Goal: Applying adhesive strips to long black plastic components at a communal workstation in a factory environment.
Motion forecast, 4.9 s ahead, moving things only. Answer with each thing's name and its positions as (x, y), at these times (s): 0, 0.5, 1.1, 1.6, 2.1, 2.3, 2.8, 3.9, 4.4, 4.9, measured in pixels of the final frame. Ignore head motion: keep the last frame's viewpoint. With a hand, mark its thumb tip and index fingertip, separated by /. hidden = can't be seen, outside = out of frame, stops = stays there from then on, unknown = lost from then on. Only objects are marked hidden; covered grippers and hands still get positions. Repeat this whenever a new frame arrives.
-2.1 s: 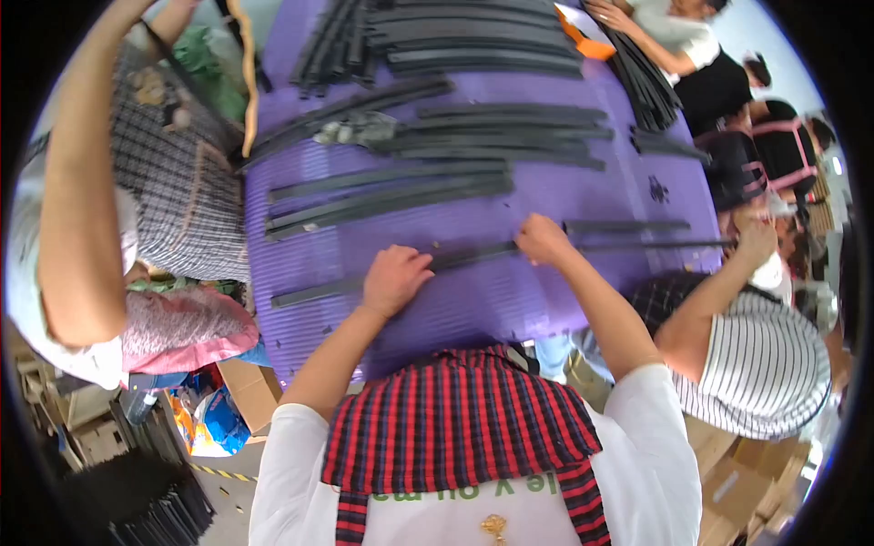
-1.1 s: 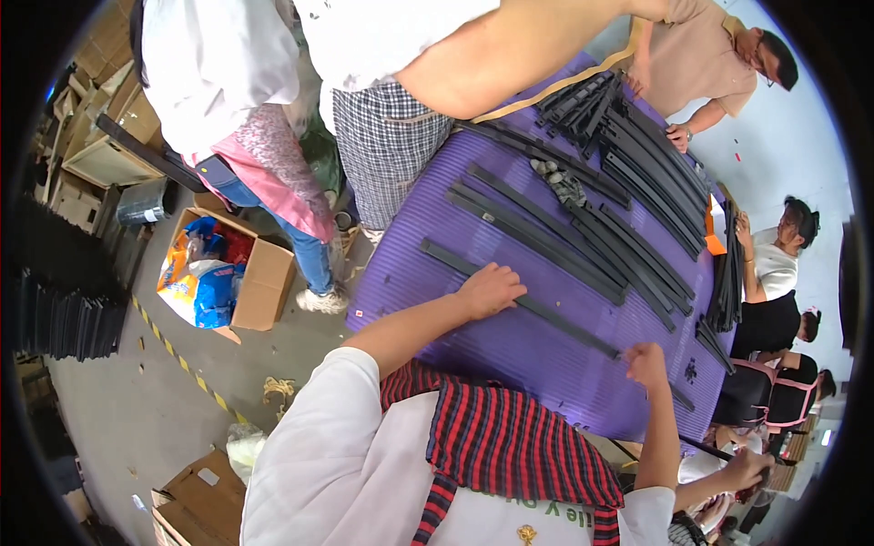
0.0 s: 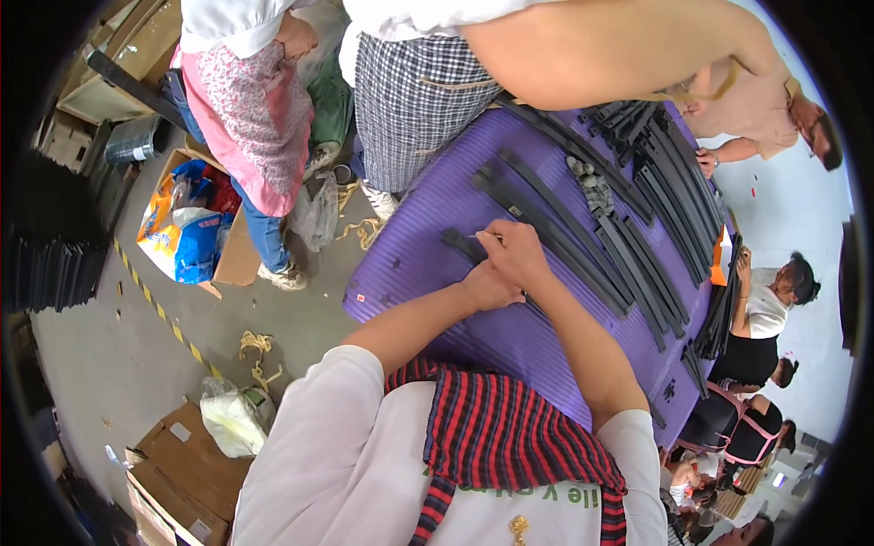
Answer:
long black plastic strip: (526, 298) (526, 290) (530, 302) (536, 291) (529, 301) (530, 294) (518, 307) (654, 261) (649, 251) (649, 251)
long black plastic strip: (552, 246) (552, 246) (552, 246) (552, 246) (552, 246) (552, 246) (552, 246) (552, 246) (541, 256) (526, 291)
small thin metal hand tool: (500, 243) hidden hidden (497, 223) (493, 232) (492, 235) hidden (555, 410) (557, 391) (584, 414)
left hand: (522, 300)/(525, 283) (525, 291)/(530, 277) (528, 306)/(537, 282) (529, 296)/(530, 281) (530, 292)/(533, 278) (528, 296)/(531, 280) (518, 289)/(520, 278) (618, 252)/(622, 244) (545, 278)/(554, 268) (537, 313)/(546, 299)
right hand: (482, 235)/(487, 239) (466, 226)/(474, 230) (466, 245)/(476, 247) (475, 219)/(483, 226) (463, 232)/(473, 236) (471, 234)/(478, 241) (459, 246)/(467, 247) (556, 412)/(551, 412) (559, 394)/(554, 395) (582, 402)/(575, 405)

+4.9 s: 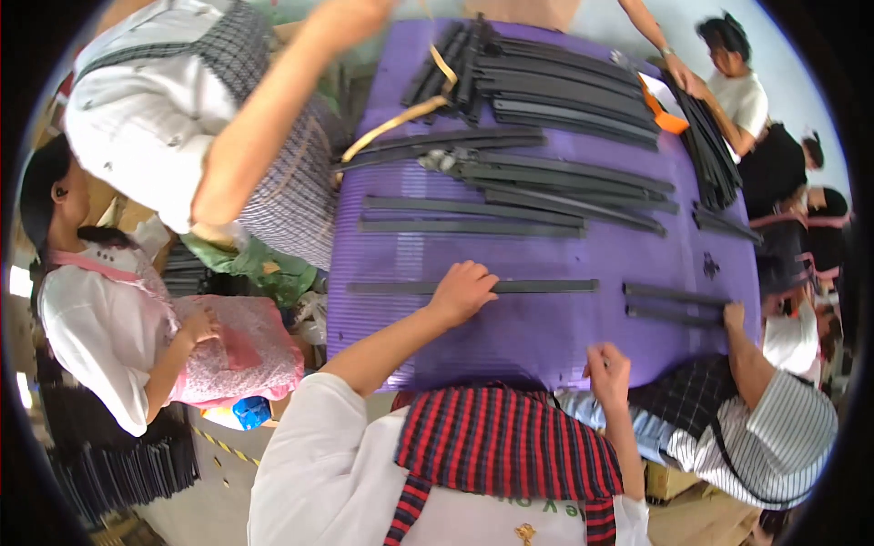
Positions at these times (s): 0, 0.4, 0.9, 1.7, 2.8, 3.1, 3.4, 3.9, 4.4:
long black plastic strip: (472, 287) (470, 299) (467, 303) (458, 303) (480, 292) (484, 286) (489, 298) (488, 298) (477, 297)
small thin metal hand tool: (599, 358) (603, 302) (599, 302) hidden (594, 268) (451, 283) (405, 280) (397, 282) hidden
left hand: (490, 298)/(490, 282) (485, 311)/(485, 292) (484, 313)/(484, 294) (483, 314)/(483, 297) (511, 307)/(506, 294) (494, 299)/(494, 287) (483, 301)/(481, 281) (488, 304)/(484, 283) (480, 292)/(480, 280)
right hand: (587, 348)/(585, 354) (596, 301)/(596, 309) (594, 298)/(596, 306) (583, 316)/(585, 311) (572, 268)/(577, 279) (448, 285)/(453, 282) (395, 286)/(405, 283) (389, 287)/(399, 285) (391, 295)/(399, 289)

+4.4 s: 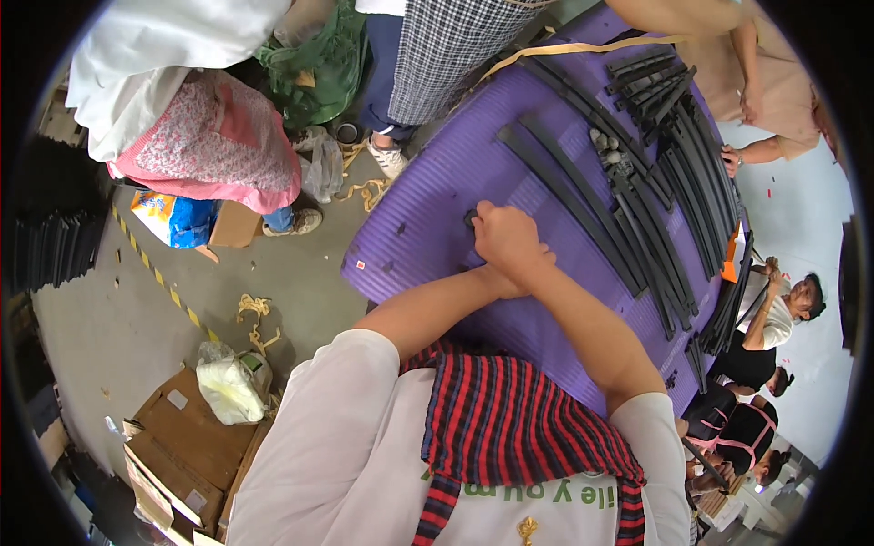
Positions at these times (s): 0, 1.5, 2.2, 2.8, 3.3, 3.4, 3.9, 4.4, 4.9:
long black plastic strip: (533, 276) (548, 290) (653, 251) hidden hidden hidden hidden hidden hidden
long black plastic strip: (574, 209) (574, 209) (574, 209) (561, 229) (559, 229) (558, 248) (548, 270) stops
small thin metal hand tool: hidden (557, 340) (555, 360) (554, 362) (564, 355) (567, 358) (615, 361) (620, 343) (632, 352)
left hand: (547, 280)/(550, 267) (524, 283)/(533, 266) (619, 239)/(624, 231) (569, 251)/(575, 238) (565, 250)/(574, 237) (566, 264)/(574, 252) (560, 286)/(567, 273) (556, 294)/(567, 281) (558, 295)/(569, 281)
right hand: (480, 220)/(490, 221) (556, 340)/(547, 344) (558, 362)/(550, 364) (558, 363)/(550, 364) (567, 356)/(558, 358) (570, 358)/(561, 361) (616, 358)/(607, 361) (621, 339)/(615, 342) (617, 333)/(613, 334)

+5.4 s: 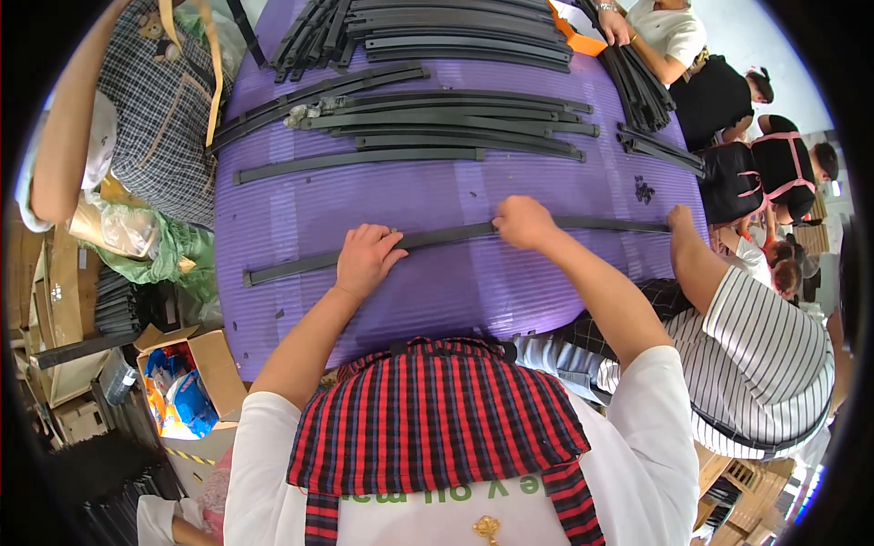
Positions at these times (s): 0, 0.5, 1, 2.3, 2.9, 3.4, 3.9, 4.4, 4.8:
long black plastic strip: (374, 248) (372, 253) (376, 256) (375, 241) (389, 252) (388, 259) (386, 265) (393, 257) (392, 257)
small thin metal hand tool: (550, 229) (569, 228) hidden hidden (327, 266) (277, 267) hidden hidden hidden
left hand: (402, 255)/(398, 237) (404, 257)/(400, 239) (405, 260)/(400, 241) (401, 253)/(397, 234) (368, 270)/(363, 252) (369, 257)/(364, 251) (368, 260)/(362, 252) (378, 261)/(377, 247) (373, 260)/(372, 242)
right hand: (502, 224)/(506, 225) (532, 198)/(534, 211) (509, 226)/(515, 229) (479, 240)/(484, 242) (319, 268)/(331, 265) (269, 274)/(280, 271) (271, 278)/(280, 274) (254, 294)/(263, 285) (265, 274)/(276, 270)

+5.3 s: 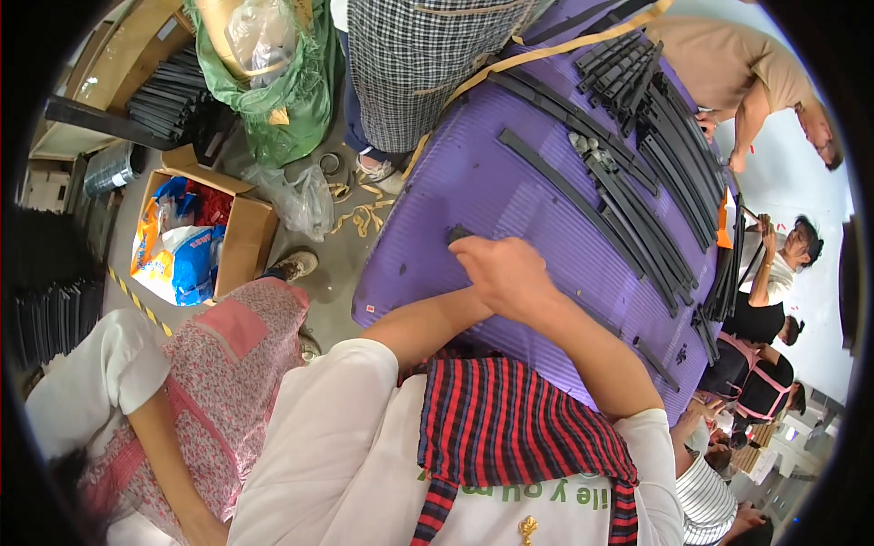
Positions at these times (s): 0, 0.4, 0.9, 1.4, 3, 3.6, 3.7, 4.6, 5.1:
long black plastic strip: (527, 289) (526, 284) (523, 281) (526, 293) (515, 293) (524, 305) (518, 307) (601, 276) (631, 243)
small thin metal hand tool: hidden (575, 284) (557, 285) (570, 315) hidden hidden hidden (646, 290) (668, 241)
left hand: (538, 286)/(540, 276) (529, 299)/(533, 292) (430, 245)/(442, 208) (459, 272)/(476, 242) (449, 244)/(457, 233) (474, 245)/(481, 238) (476, 242)/(480, 236) (566, 225)/(560, 228) (553, 226)/(555, 208)
right hand: (473, 257)/(471, 251) (554, 308)/(564, 292) (543, 308)/(549, 294) (561, 330)/(558, 316) (546, 324)/(545, 307) (557, 340)/(554, 325) (555, 343)/(551, 329) (629, 300)/(633, 289) (664, 252)/(665, 244)

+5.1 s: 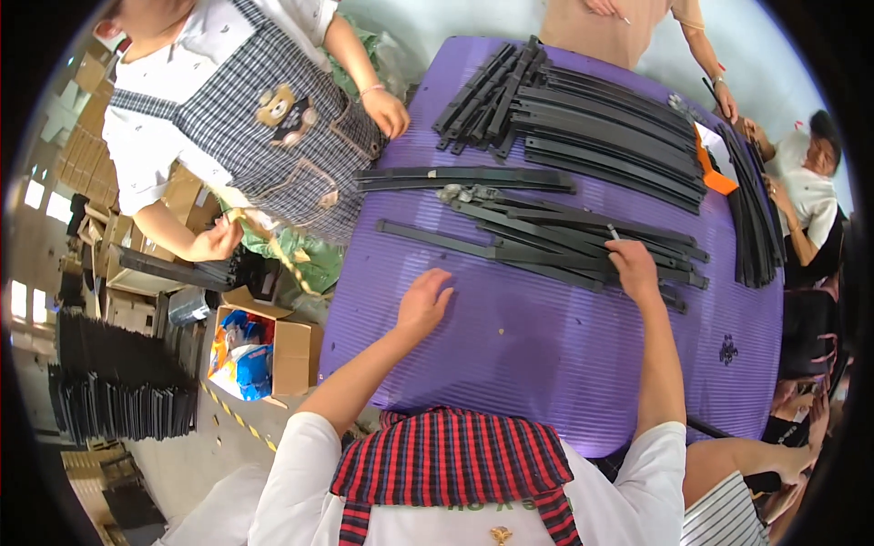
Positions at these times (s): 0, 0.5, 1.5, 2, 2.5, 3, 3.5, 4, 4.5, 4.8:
long black plastic strip: (590, 262) (582, 298) (582, 298) (588, 280) (584, 294) stops
long black plastic strip: (489, 254) (475, 279) (462, 363) (478, 371) (473, 365) (461, 346) (462, 342) (461, 334) (456, 343) (453, 343)
small thin metal hand tool: (616, 239) (563, 346) (588, 394) (550, 426) (553, 427) (571, 426) (591, 386) (590, 389) (586, 373) (583, 367)
left hand: (451, 292)/(449, 275) (452, 278)/(457, 263) (452, 368)/(458, 355) (507, 286)/(513, 270) (482, 376)/(492, 360) (471, 354)/(484, 347) (478, 350)/(485, 339) (478, 347)/(487, 333) (474, 353)/(477, 336) (474, 354)/(476, 338)
right hand: (616, 254)/(614, 244) (562, 351)/(564, 336) (584, 399)/(591, 385) (542, 430)/(549, 417) (550, 429)/(551, 428) (568, 426)/(570, 421) (587, 383)/(589, 380) (587, 386)/(589, 384) (585, 371)/(588, 370) (581, 369)/(583, 367)

